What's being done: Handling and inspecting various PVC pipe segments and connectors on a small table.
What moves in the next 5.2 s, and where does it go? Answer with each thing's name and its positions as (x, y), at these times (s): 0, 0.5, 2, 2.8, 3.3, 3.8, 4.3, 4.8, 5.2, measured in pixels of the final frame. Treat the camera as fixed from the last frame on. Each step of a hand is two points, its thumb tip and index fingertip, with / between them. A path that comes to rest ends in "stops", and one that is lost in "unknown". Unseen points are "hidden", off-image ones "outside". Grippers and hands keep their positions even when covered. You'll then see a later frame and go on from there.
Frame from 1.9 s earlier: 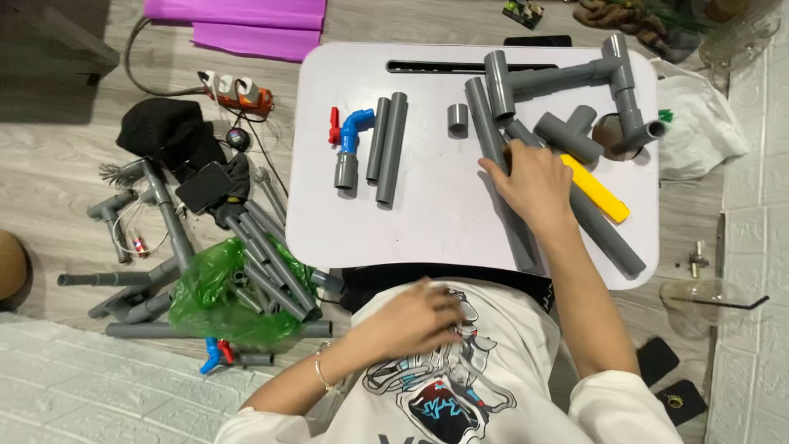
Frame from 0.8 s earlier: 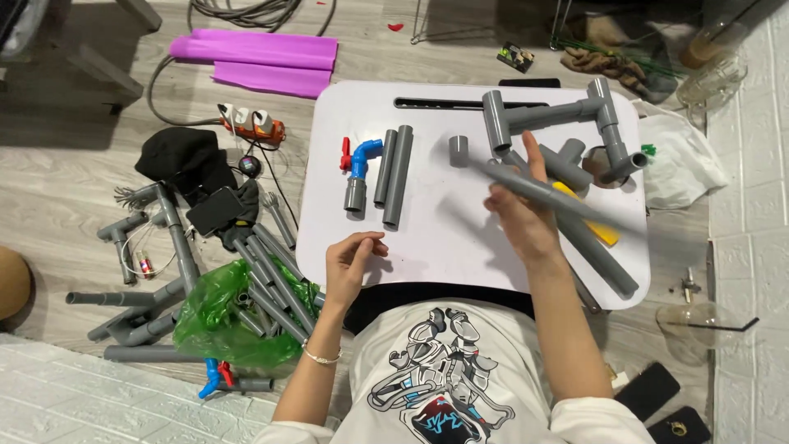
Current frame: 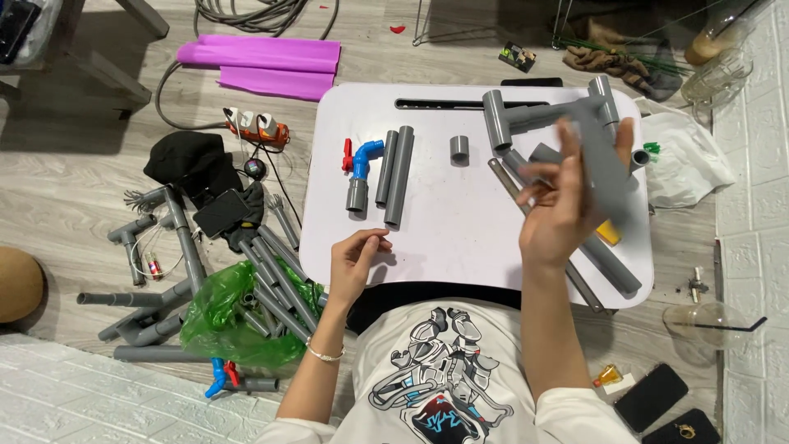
long gray PVC pipe: (600, 160) (530, 130) (574, 118) (562, 203) (536, 213) (551, 196) (557, 148) (523, 195) (521, 225)
left hand: (376, 238)/(389, 233) (378, 238)/(392, 234) (393, 241)/(403, 239) stops
right hand: (574, 154)/(621, 131) (506, 213)/(497, 210) (572, 160)/(545, 146) (579, 208)/(567, 182) (495, 229)/(507, 169) (591, 166)/(545, 155) (516, 197)/(503, 184) (551, 269)/(635, 208) (662, 215)/(569, 141)

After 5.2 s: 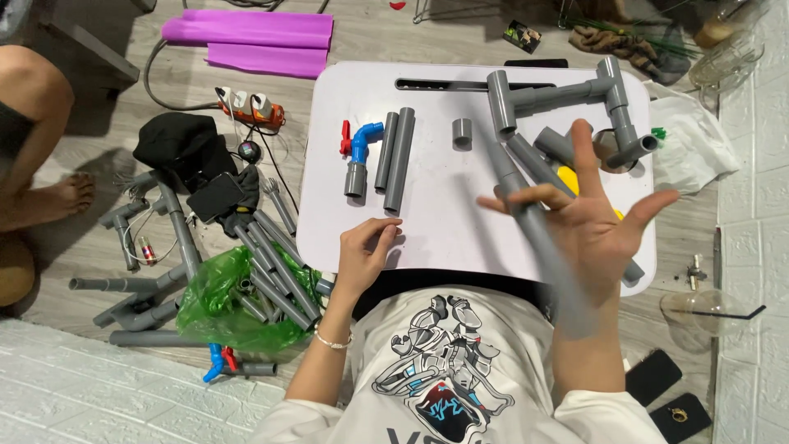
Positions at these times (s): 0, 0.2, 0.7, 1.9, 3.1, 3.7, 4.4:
long gray PVC pipe: (524, 210) (605, 193) (549, 165) (534, 150) (521, 144) (528, 177) (564, 187)
right hand: (672, 200)/(577, 122) (660, 199)/(552, 162) (513, 226)/(510, 221) (622, 171)/(522, 140) (634, 174)/(565, 112) (604, 197)/(556, 246) (644, 184)/(590, 112)

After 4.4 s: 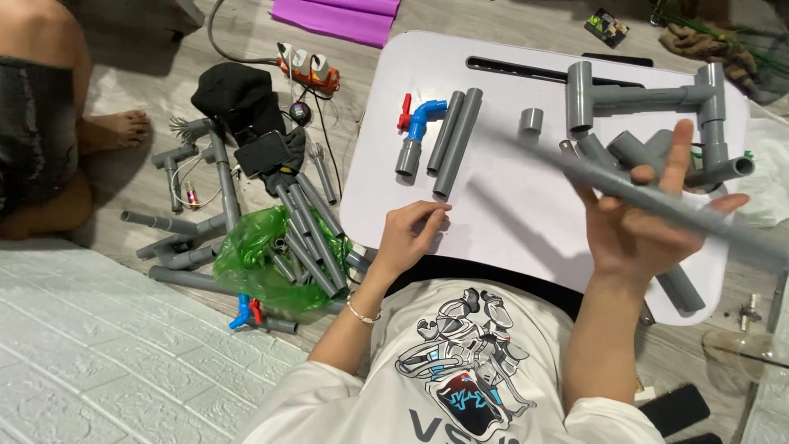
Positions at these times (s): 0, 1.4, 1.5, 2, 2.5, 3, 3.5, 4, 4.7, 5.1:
long gray PVC pipe: (641, 199) (549, 166) (506, 190) (501, 194) (668, 195) (673, 242) (662, 174) (662, 190) (640, 201) (691, 154)
left hand: (442, 213)/(449, 211) (444, 214)/(453, 211) (457, 223)/(460, 195) (449, 213)/(454, 196) (444, 212)/(450, 198) (449, 217)/(456, 212) (454, 220)/(460, 213) stops
right hand: (742, 209)/(691, 120) (656, 176)/(614, 121) (566, 214)/(567, 150) (480, 202)/(491, 188) (640, 186)/(633, 151) (762, 254)/(695, 275) (769, 186)/(724, 117) (728, 217)/(634, 161) outside/(705, 228) (784, 181)/(767, 126)

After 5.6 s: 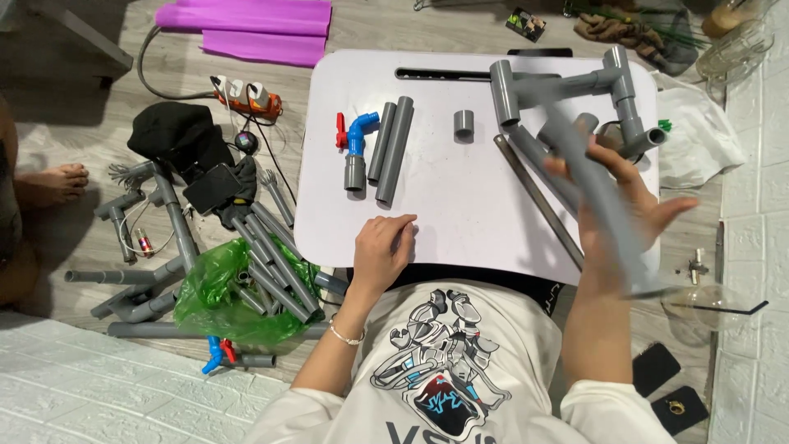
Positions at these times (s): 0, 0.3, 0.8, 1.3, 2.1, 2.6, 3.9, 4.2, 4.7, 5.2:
long gray PVC pipe: (592, 185) (572, 210) (646, 114) (567, 176) (585, 206) (637, 134) (534, 179) (550, 185) (567, 176) (535, 109)
left hand: (410, 227)/(414, 220) (410, 227)/(414, 219) (410, 227)/(414, 220) (411, 228)/(415, 220) (411, 226)/(417, 219) (412, 228)/(415, 220) (367, 229)/(370, 197) (353, 223)/(363, 194) (372, 222)/(372, 197) (386, 223)/(385, 203)
right hand: (692, 206)/(596, 155) (655, 185)/(599, 231) (689, 197)/(670, 123) (604, 173)/(575, 145) (585, 196)/(561, 178) (690, 174)/(667, 157) (557, 146)/(537, 119) (507, 178)/(551, 125) (606, 135)/(562, 134) (567, 170)/(552, 159)

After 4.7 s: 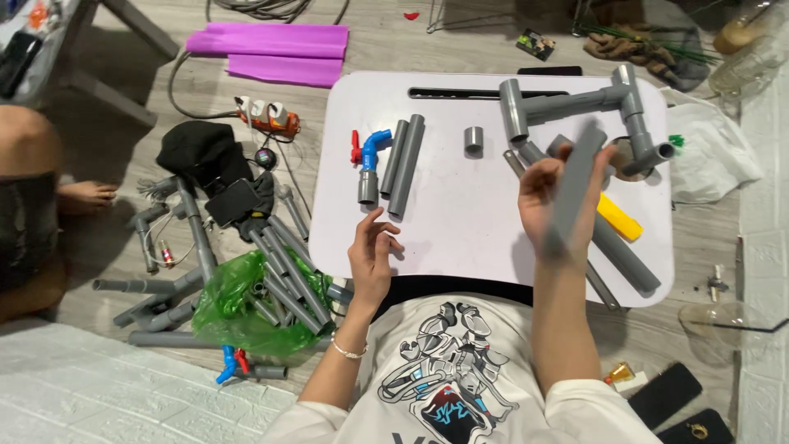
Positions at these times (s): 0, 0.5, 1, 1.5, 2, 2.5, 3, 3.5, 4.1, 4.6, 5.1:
long gray PVC pipe: (573, 189) (539, 125) (581, 135) (541, 210) (627, 165) (592, 150) (612, 183) (536, 193) (518, 195) (647, 193) (606, 168)
left hand: (382, 234)/(383, 210) (396, 235)/(395, 215) (400, 234)/(409, 226) (405, 236)/(413, 232) (408, 237)/(415, 234) (410, 235)/(418, 232) (412, 236)/(418, 233) (415, 238)/(421, 232) (420, 238)/(423, 234) stops
right hand: (610, 149)/(567, 148) (571, 182)/(557, 172) (541, 252)/(561, 207) (579, 186)/(572, 148) (656, 230)/(585, 237) (618, 162)/(582, 145) (602, 194)/(596, 176) (524, 166)/(508, 128) (533, 184)/(498, 187) (570, 176)/(598, 135) (545, 245)/(537, 219)

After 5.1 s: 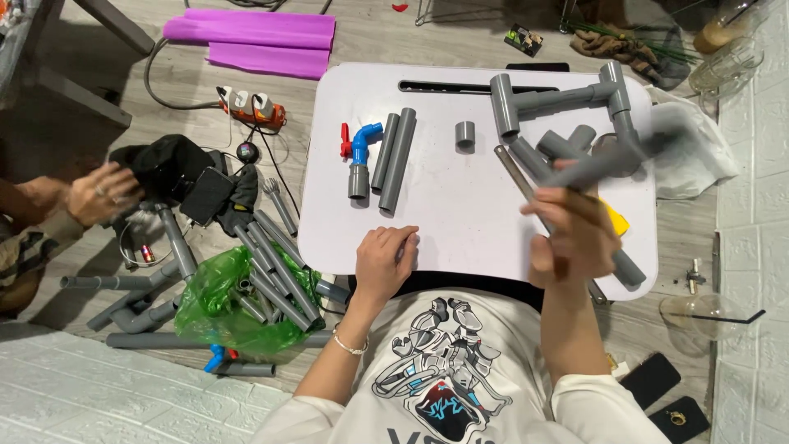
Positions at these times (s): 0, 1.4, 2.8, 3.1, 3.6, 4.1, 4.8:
long gray PVC pipe: (604, 163) (610, 124) (545, 160) (695, 179) (398, 161) (411, 163) (496, 123)
blue faucet with red handle and gray socket: (360, 154) (360, 154) (360, 154) (360, 154) (357, 106) (336, 126) (358, 122)
small gray PVC coupling: (465, 133) (465, 133) (465, 133) (465, 133) (488, 174) (497, 217) (500, 225)
left hand: (414, 236)/(416, 232) (415, 235)/(418, 229) (417, 235)/(419, 230) (418, 236)/(419, 231) (444, 142)/(399, 71) (395, 124)/(376, 98) (380, 127)/(362, 113)
right hand: (542, 239)/(533, 214) (632, 173)/(617, 135) (569, 155)/(529, 158) (640, 162)/(673, 139) (500, 136)/(505, 107) (471, 158)/(473, 144) (508, 95)/(487, 110)

